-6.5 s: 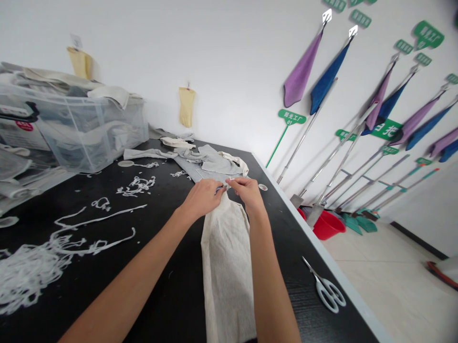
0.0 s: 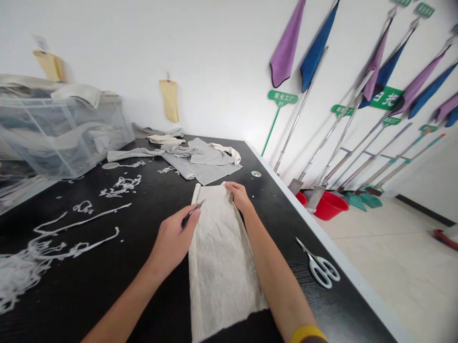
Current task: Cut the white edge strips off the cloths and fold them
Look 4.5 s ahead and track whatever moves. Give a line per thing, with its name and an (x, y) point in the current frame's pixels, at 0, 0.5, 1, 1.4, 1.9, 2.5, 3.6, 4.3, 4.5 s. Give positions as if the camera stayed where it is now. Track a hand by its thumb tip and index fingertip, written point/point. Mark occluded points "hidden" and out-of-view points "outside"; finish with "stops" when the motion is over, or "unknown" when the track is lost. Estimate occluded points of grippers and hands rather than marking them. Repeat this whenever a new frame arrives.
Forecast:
cream cloth: (222, 257) (224, 251) stops
blue thread snips: (192, 213) (217, 191) stops
left hand: (197, 213)/(201, 207) (222, 189)/(220, 184) stops

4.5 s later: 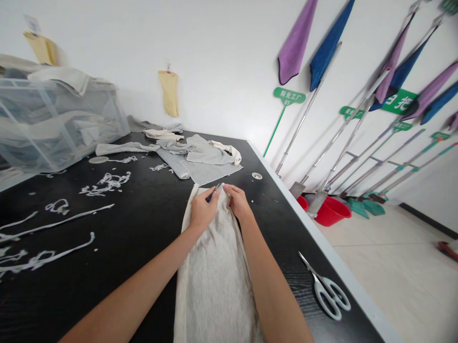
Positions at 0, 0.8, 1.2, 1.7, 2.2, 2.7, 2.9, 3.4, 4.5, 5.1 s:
cream cloth: (214, 264) (213, 265) (215, 267) (215, 267) (213, 259) (216, 264) (216, 265) hidden (225, 253) (187, 262)
blue thread snips: (212, 194) (214, 193) (213, 194) (210, 193) (202, 185) (142, 216) (144, 245) (143, 252) (142, 248) (137, 253)
left hand: (218, 192)/(217, 187) (219, 193)/(218, 185) (219, 192)/(218, 186) (215, 189)/(217, 186) (208, 181)/(208, 177) (161, 208)/(163, 196) (162, 235)/(168, 222) (161, 243)/(169, 231) (161, 244)/(169, 233) (159, 247)/(168, 234)

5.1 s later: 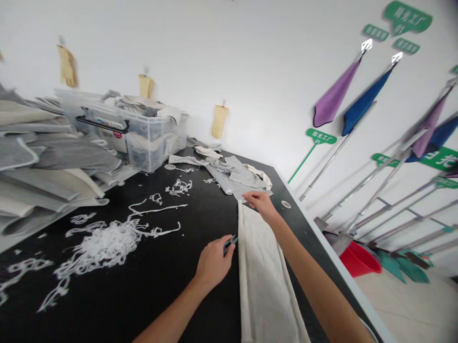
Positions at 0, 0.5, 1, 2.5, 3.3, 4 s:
cream cloth: (265, 267) (265, 267) (265, 267) (270, 275) (288, 284) (262, 246)
blue thread snips: (230, 244) hidden hidden (213, 270) (215, 294) hidden
right hand: (243, 195)/(242, 198) (126, 221)/(114, 230) (158, 207)/(146, 203) outside (347, 338)/(343, 334) (292, 229)/(291, 234)

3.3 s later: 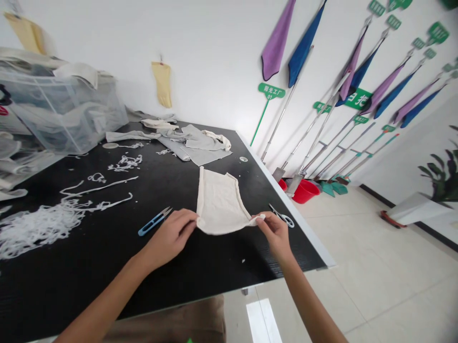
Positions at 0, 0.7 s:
cream cloth: (220, 202) (217, 192)
left hand: (196, 222)/(202, 223) (205, 170)/(202, 172)
right hand: (257, 219)/(257, 219) (238, 171)/(239, 175)

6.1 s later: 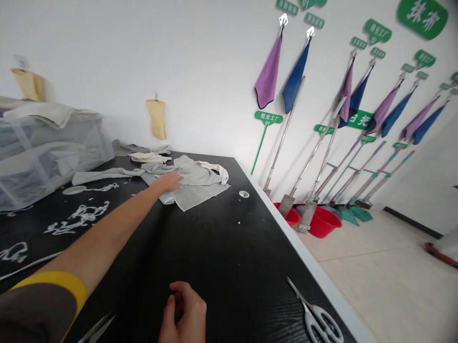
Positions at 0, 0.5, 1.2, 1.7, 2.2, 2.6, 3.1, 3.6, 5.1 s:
grey cloth with white edging: (192, 172) (195, 171) (185, 151) (171, 121) (185, 124) (168, 173) (172, 199) hidden outside
left hand: (183, 186)/(183, 180) (189, 180)/(186, 177) (185, 114)/(181, 117) (190, 43)/(179, 48) outside outside/(177, 13) outside/(124, 20) unknown

